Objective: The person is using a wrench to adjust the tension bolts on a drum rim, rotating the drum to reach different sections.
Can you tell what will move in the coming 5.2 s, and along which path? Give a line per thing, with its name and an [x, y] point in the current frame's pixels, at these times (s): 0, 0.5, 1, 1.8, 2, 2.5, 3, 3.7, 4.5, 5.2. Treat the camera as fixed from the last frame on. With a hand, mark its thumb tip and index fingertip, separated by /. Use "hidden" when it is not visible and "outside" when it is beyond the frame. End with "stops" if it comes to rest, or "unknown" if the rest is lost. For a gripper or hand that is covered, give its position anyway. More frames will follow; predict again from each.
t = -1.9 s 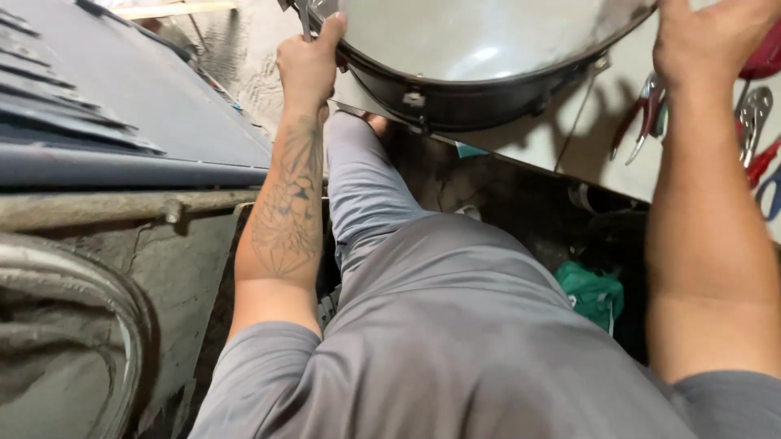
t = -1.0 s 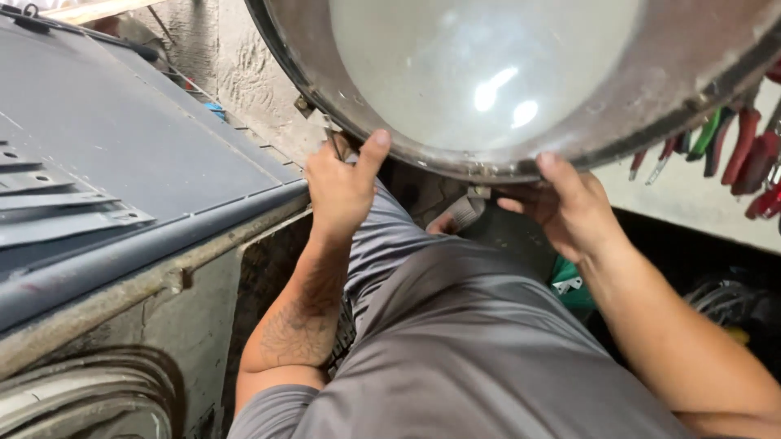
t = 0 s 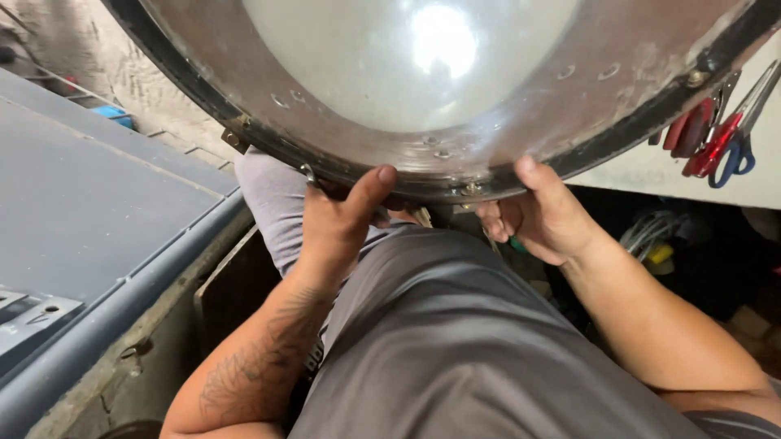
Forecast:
black drum with clear head: [433, 73] [422, 60] [422, 80] [497, 152] [486, 157] [483, 153] [483, 153] [470, 110] [428, 81] [390, 74]
silver combination wrench: [317, 185] [310, 179] [296, 199] [226, 243] [217, 269] hidden hidden [129, 189] [304, 203] [334, 237]
left hand: [391, 168]/[382, 178] [380, 162]/[380, 175] [361, 184]/[367, 204] [254, 213]/[277, 212] [244, 246]/[261, 231] [333, 259]/[339, 240] [375, 254]/[362, 234] [196, 176]/[161, 154] [346, 196]/[321, 180] [344, 176]/[344, 192]
right hand: [530, 159]/[479, 193] [505, 172]/[469, 165] [494, 195]/[463, 181] [552, 231]/[485, 209] [558, 230]/[508, 219] [550, 235]/[521, 231] [520, 213]/[486, 202] [585, 212]/[531, 213] [698, 155]/[622, 110] [493, 180]/[456, 167]

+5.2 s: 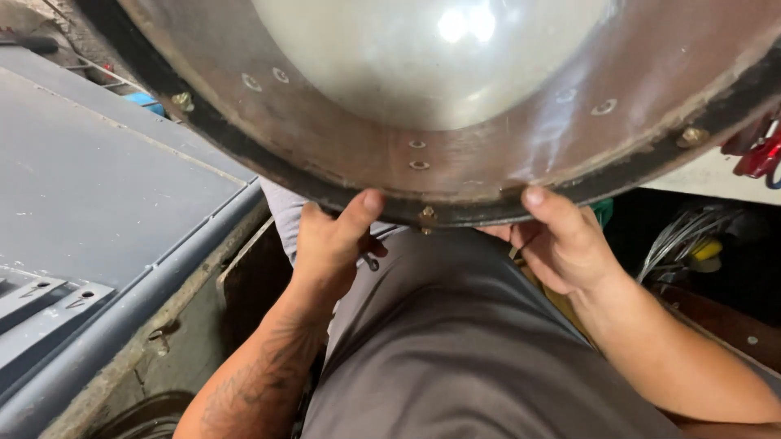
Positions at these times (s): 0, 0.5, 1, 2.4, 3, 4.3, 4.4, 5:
black drum with clear head: [433, 83] [422, 80] [461, 120] [506, 199] [521, 246] [495, 226] [496, 225] [506, 231]
silver combination wrench: [364, 254] [380, 233] [376, 256] [493, 230] [496, 272] [407, 283] [407, 276] [429, 309]
left hand: [378, 193]/[374, 204] [377, 181]/[368, 184] [371, 190]/[366, 218] [477, 224]/[476, 215] [481, 268]/[471, 261] [424, 272]/[413, 268] [424, 269]/[409, 264] [434, 296]/[444, 273]
right hand: [536, 198]/[495, 179] [522, 196]/[509, 189] [537, 195]/[514, 195] [564, 218]/[584, 220] [546, 274]/[554, 291] [499, 254]/[524, 269] [501, 254]/[524, 270] [507, 259]/[528, 275]

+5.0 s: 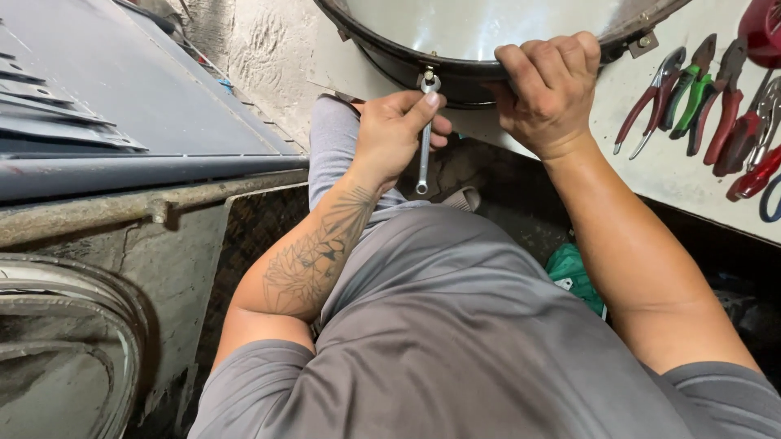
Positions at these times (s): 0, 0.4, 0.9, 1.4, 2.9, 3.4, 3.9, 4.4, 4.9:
silver combination wrench: [426, 134] [410, 129] [387, 98] [437, 131] [379, 104] [405, 70] [415, 66] [409, 59] [408, 61]
left hand: [432, 101]/[442, 108] [426, 93]/[435, 105] [391, 102]/[395, 92] [431, 99]/[435, 107] [397, 93]/[399, 84] [434, 69]/[419, 72] [439, 65]/[412, 74] [439, 66]/[418, 79] [437, 68]/[420, 78]
right hand: [487, 61]/[498, 50] [490, 65]/[497, 50] [490, 68]/[497, 52] [494, 67]/[494, 51] [481, 59]/[502, 42] [492, 54]/[505, 38] stops

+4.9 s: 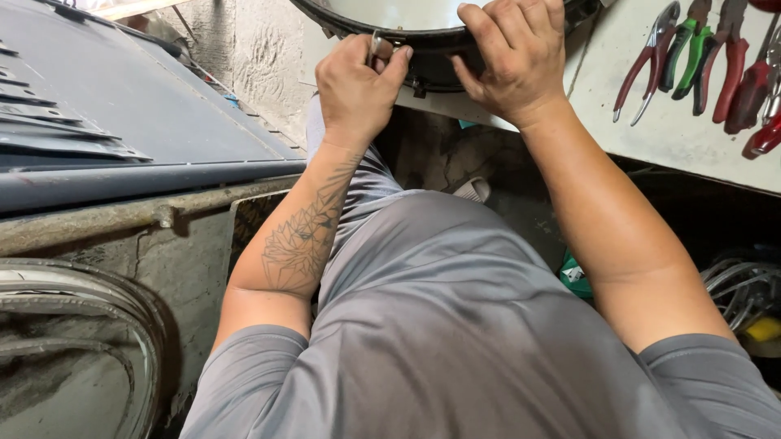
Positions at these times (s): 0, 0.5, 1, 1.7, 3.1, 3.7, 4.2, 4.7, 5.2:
black drum with clear head: [437, 17] [437, 15] [439, 14] [441, 9] outside stops
silver combination wrench: [373, 49] [374, 50] [369, 50] [367, 55] [365, 61] [364, 63] [376, 83] stops
left hand: [403, 53]/[388, 64] [401, 54]/[390, 57] [402, 55]/[389, 57] [405, 52]/[387, 59] [401, 58]/[386, 59] [407, 58]/[387, 60] [406, 73]/[391, 71] stops
right hand: [458, 50]/[463, 9] [440, 48]/[461, 8] stops

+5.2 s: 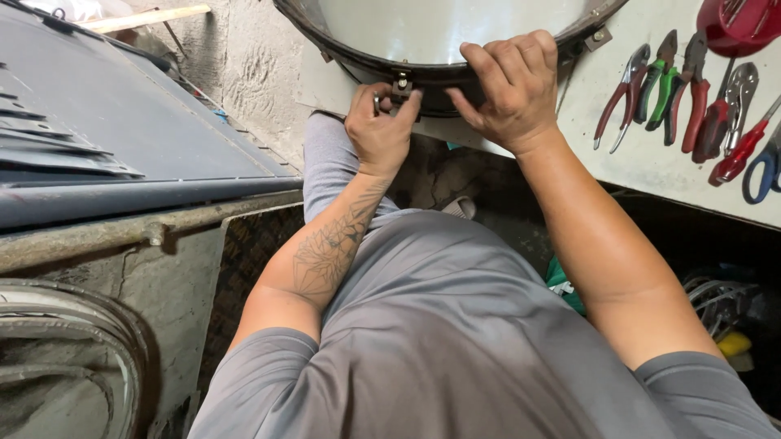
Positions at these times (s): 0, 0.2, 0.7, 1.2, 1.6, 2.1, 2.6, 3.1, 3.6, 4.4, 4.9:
silver combination wrench: [377, 105] [384, 108] [380, 104] [376, 105] [381, 106] [391, 108] [393, 107] [406, 120] [429, 135] [422, 143] [444, 129]
left hand: [411, 94]/[392, 90] [406, 96]/[397, 89] [408, 95]/[395, 92] [407, 96]/[392, 93] [407, 96]/[395, 96] [407, 97]/[395, 89] [406, 98]/[397, 90] [403, 123]/[407, 120] [413, 102]/[420, 107] [412, 117]/[416, 115] [421, 105]/[425, 106]

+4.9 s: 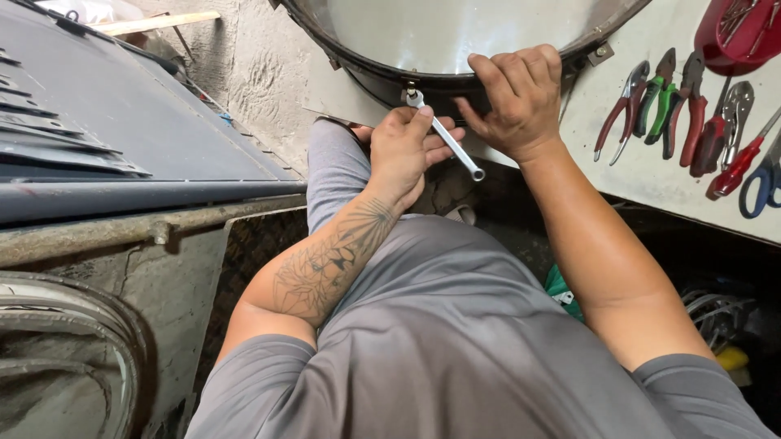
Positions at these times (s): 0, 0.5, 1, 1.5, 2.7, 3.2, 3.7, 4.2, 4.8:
silver combination wrench: [445, 135] [448, 130] [374, 104] [443, 136] [429, 145] [449, 133] [396, 123] [455, 131] [381, 100]
left hand: [423, 112]/[427, 112] [423, 104]/[428, 112] [379, 113]/[376, 108] [426, 114]/[431, 117] [421, 124]/[422, 125] [429, 109]/[429, 114] [391, 127]/[391, 121] [430, 107]/[437, 114] [381, 105]/[377, 102]

